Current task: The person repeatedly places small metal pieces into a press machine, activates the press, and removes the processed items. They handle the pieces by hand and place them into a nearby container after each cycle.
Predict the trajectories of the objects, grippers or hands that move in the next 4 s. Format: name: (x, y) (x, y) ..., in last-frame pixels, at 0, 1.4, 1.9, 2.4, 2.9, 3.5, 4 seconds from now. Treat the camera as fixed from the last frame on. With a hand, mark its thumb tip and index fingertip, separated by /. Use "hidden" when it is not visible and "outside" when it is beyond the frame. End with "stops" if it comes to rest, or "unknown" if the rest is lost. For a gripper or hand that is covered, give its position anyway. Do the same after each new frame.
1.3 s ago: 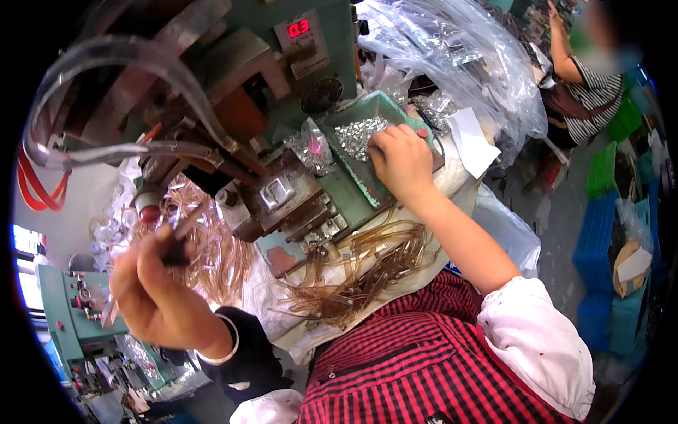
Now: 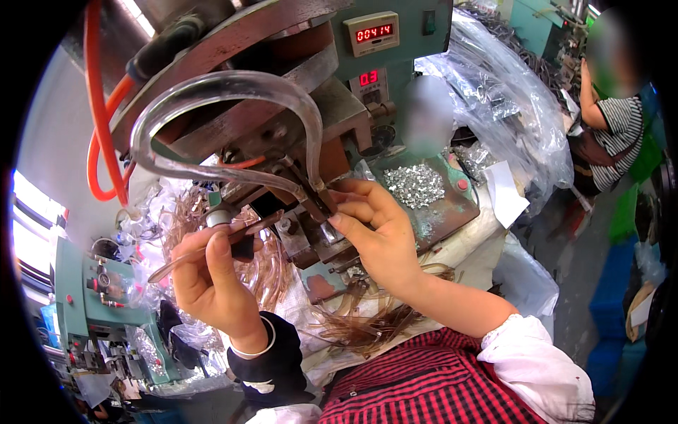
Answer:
translucent brown plastic strip: (212, 246) (358, 279) (358, 279) hidden hidden hidden hidden
translucent brown plastic strip: hidden hidden hidden (228, 304) (366, 277) (384, 273) (365, 282)
left hand: (213, 241)/(219, 237) (233, 296)/(227, 297) (266, 291)/(245, 262) (221, 298)/(225, 289) (369, 264)/(366, 259) (352, 293)/(349, 281) (211, 298)/(207, 296)
right hand: (334, 225)/(338, 189) (422, 196)/(421, 187) (353, 210)/(353, 187) (346, 241)/(342, 197) (428, 199)/(423, 185) (428, 208)/(432, 204) (434, 209)/(436, 202)

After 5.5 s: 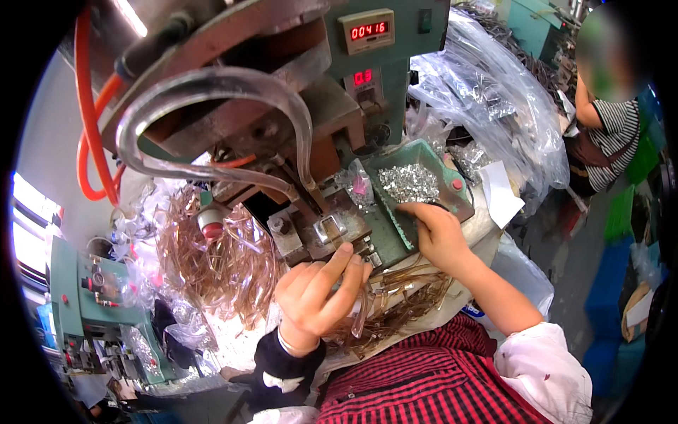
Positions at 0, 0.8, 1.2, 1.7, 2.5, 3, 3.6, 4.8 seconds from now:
left hand: (355, 262)/(355, 261) (266, 312)/(253, 308) (239, 264)/(235, 266) (236, 264)/(246, 257) (360, 272)/(363, 268) (299, 312)/(297, 308) (220, 272)/(219, 268) (364, 270)/(360, 265)
right hand: (419, 215)/(405, 201) (432, 199)/(432, 192) (427, 206)/(428, 200) (339, 214)/(340, 183) (440, 183)/(444, 158) (435, 204)/(438, 201) (432, 210)/(432, 202) (434, 201)/(425, 187)

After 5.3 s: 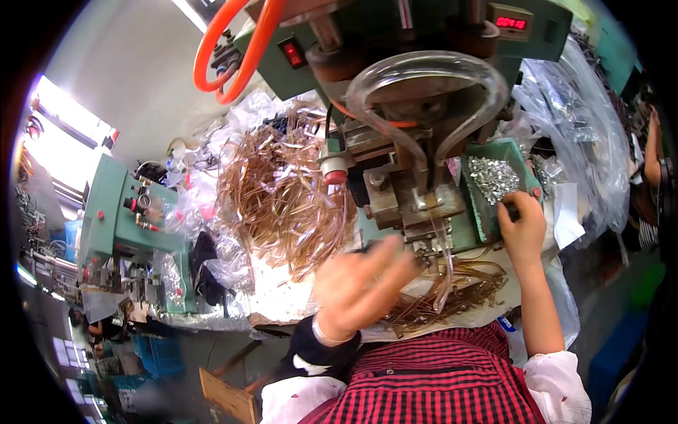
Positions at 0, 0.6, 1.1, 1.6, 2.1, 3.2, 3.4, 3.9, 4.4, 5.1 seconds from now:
translucent brown plastic strip: hidden hidden hidden (382, 245) (353, 213) (446, 257) (446, 257) (446, 257) hidden hidden
translucent brown plastic strip: hidden hidden hidden hidden hidden hidden hidden hidden (335, 248) (440, 258)
left hand: (392, 259)/(387, 252) (279, 244)/(276, 241) (307, 216)/(310, 213) (407, 252)/(408, 239) (342, 216)/(348, 204) (283, 247)/(282, 241) (280, 210)/(276, 209) (308, 213)/(307, 198) (356, 241)/(358, 235) (444, 252)/(448, 246)
right hand: (503, 207)/(508, 205) (516, 206)/(518, 202) (443, 189)/(451, 160) (447, 211)/(445, 162) (435, 207)/(419, 188) (506, 200)/(507, 193) (493, 191)/(494, 183) (461, 194)/(463, 177) (431, 207)/(440, 166) (500, 214)/(503, 209)

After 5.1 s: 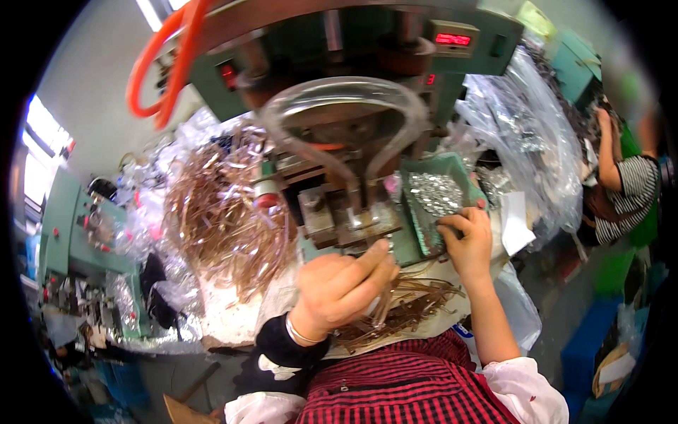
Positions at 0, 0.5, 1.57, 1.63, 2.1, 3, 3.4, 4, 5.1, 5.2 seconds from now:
translucent brown plastic strip: hidden hidden (263, 204) (313, 256) (383, 273) (382, 277) (382, 277) hidden hidden hidden
translucent brown plastic strip: hidden hidden hidden hidden hidden hidden hidden (312, 293) (379, 274) (385, 272)
left hand: (386, 268)/(389, 262) (248, 222)/(252, 211) (267, 214)/(270, 202) (321, 249)/(325, 241) (378, 259)/(386, 254) (250, 231)/(248, 225) (230, 225)/(231, 210) (328, 270)/(322, 264) (380, 264)/(382, 254) (372, 288)/(372, 276)
right hand: (445, 227)/(449, 222) (437, 204)/(437, 196) (371, 216)/(379, 176) (375, 234)/(379, 181) (463, 220)/(463, 202) (452, 217)/(452, 211) (392, 206)/(396, 182) (370, 227)/(379, 183) (445, 223)/(451, 217) (445, 221)/(450, 217)

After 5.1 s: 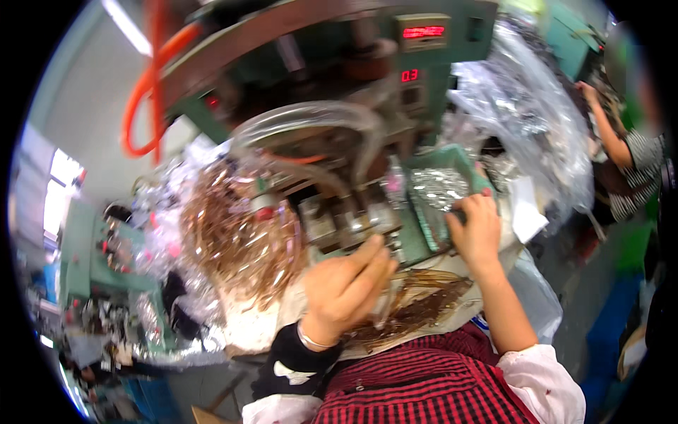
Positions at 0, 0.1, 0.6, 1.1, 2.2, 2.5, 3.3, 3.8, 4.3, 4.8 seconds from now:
translucent brown plastic strip: hidden hidden hidden hidden hidden hidden hidden (232, 288) (229, 260) (356, 262)
left hand: (386, 263)/(385, 254) (380, 288)/(377, 277) (208, 262)/(207, 250) (261, 251)/(258, 247) (392, 268)/(395, 263) (385, 289)/(383, 275) (225, 268)/(218, 255) (257, 276)/(257, 268) (246, 240)/(252, 228) (358, 264)/(360, 256)
right hand: (453, 216)/(459, 210) (453, 214)/(458, 210) (452, 203)/(451, 196) (384, 205)/(386, 187) (459, 213)/(458, 204) (455, 216)/(456, 211) (456, 225)/(458, 219) (446, 193)/(448, 183) (366, 211)/(370, 180) (406, 215)/(394, 179)

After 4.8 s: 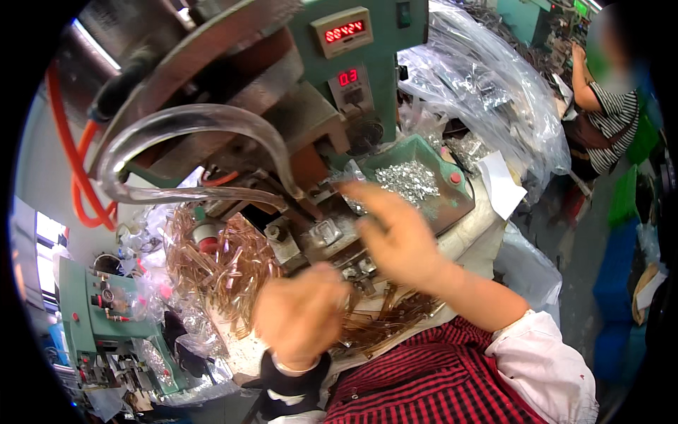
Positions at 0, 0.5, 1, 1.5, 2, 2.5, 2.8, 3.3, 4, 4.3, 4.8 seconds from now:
translucent brown plastic strip: (323, 278) (362, 280) (348, 295) (348, 295) hidden hidden hidden hidden hidden hidden hidden
translucent brown plastic strip: hidden hidden hidden hidden (216, 297) (358, 284) (362, 282) (359, 279) (359, 279) (359, 279) hidden
translucent brown plastic strip: hidden hidden hidden hidden hidden hidden hidden hidden (235, 266) (225, 288) (252, 336)
left hand: (328, 279)/(327, 271) (358, 267)/(360, 262) (351, 418)/(350, 416) (233, 270)/(230, 265) (225, 284)/(223, 277) (363, 277)/(360, 275) (364, 274)/(362, 273) (223, 303)/(215, 296) (246, 280)/(241, 264) (231, 277)/(232, 269) (268, 332)/(270, 333)
right hand: (373, 218)/(354, 185) (437, 203)/(433, 196) (430, 195)/(431, 194) (422, 201)/(420, 193) (337, 217)/(338, 182) (393, 183)/(393, 144) (436, 207)/(435, 197) (426, 195)/(429, 188) (365, 211)/(359, 197) (335, 217)/(339, 182) (440, 261)/(436, 239)

